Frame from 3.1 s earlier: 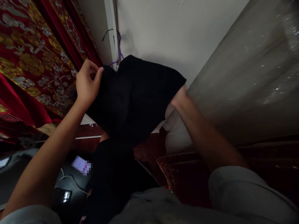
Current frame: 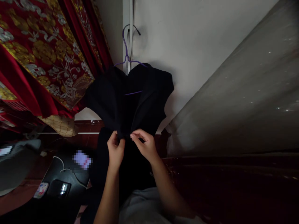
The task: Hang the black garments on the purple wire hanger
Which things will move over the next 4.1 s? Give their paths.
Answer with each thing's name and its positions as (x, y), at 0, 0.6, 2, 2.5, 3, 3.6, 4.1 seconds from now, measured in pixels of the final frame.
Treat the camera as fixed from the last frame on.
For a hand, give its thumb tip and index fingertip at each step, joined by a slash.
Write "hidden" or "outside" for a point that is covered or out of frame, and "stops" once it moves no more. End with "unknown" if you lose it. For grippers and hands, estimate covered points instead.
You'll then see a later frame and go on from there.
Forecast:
black garment: (125, 121) (129, 122) (126, 126) (124, 143) (124, 150) (121, 142) (121, 134)
left hand: (123, 137)/(123, 135) (130, 139)/(132, 139) unknown
right hand: (131, 134)/(131, 136) (135, 128)/(133, 132) (136, 125)/(139, 129) (132, 134)/(135, 122) (140, 109)/(145, 115) (141, 91)/(148, 96) (138, 92)/(143, 97)

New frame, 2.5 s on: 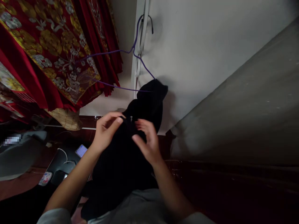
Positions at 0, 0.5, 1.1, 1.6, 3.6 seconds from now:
black garment: (128, 143) (129, 150) (125, 141) (125, 133) (137, 123)
purple wire hanger: (128, 63) (128, 63) (128, 63) (142, 63) (113, 66)
left hand: (123, 120)/(125, 120) (124, 128)/(122, 129) (101, 116)/(97, 120) (109, 79)/(115, 73) (112, 72)/(115, 73)
right hand: (137, 134)/(141, 122) (148, 109)/(153, 115) (149, 89)/(157, 95) (146, 90)/(151, 96) (159, 86)/(149, 97)

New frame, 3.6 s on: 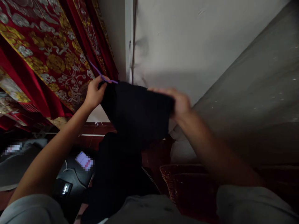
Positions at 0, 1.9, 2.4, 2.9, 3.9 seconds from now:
black garment: (131, 128) (130, 121) (125, 126) (124, 130) (126, 126)
purple wire hanger: (107, 80) hidden (135, 74) stops
left hand: (108, 83)/(110, 84) (112, 121)/(108, 118) (116, 148)/(116, 148) unknown

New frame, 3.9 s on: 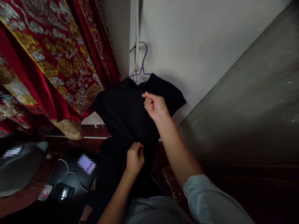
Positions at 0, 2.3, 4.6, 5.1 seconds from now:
black garment: (131, 128) (136, 156) (148, 117) (124, 149)
purple wire hanger: (142, 75) (142, 75) (154, 59) (107, 108)
left hand: (140, 149)/(144, 150) (136, 137)/(133, 140) (130, 88)/(131, 76) (118, 115)/(121, 110)
right hand: (142, 94)/(142, 100) (146, 116)/(142, 118) (232, 64)/(210, 69) (178, 166)/(141, 152)

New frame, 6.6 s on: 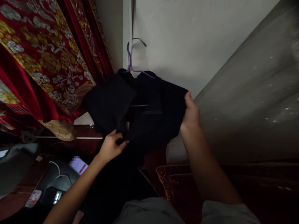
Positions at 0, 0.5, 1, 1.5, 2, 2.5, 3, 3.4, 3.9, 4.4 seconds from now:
black garment: (133, 128) (124, 128) (128, 127) (124, 126) (128, 128) (124, 130) (131, 130) (127, 130) (126, 149) (131, 151)
purple wire hanger: (116, 88) (129, 75) stops
left hand: (126, 139)/(121, 142) (130, 145)/(124, 138) (131, 146)/(129, 151) (142, 145)/(140, 148) (140, 83)/(138, 86) (127, 71)/(125, 75) (141, 80)/(139, 84) (92, 95)/(92, 97) (120, 107)/(123, 108) (124, 143)/(120, 143)

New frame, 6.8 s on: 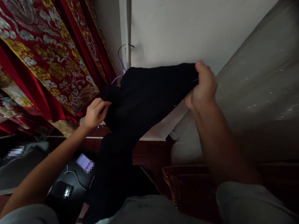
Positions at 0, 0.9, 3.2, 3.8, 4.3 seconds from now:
black garment: (133, 115) (118, 136) (113, 128) (133, 128) (121, 128)
purple wire hanger: (124, 76) (95, 87) (128, 80) stops
left hand: (109, 106)/(111, 106) (103, 95)/(105, 93) (99, 143)/(93, 140) (130, 146)/(133, 143) (129, 143)/(130, 144)
right hand: (199, 63)/(191, 73) (140, 139)/(131, 133) (123, 137)/(124, 140) (129, 137)/(134, 151) (127, 116)/(129, 124)

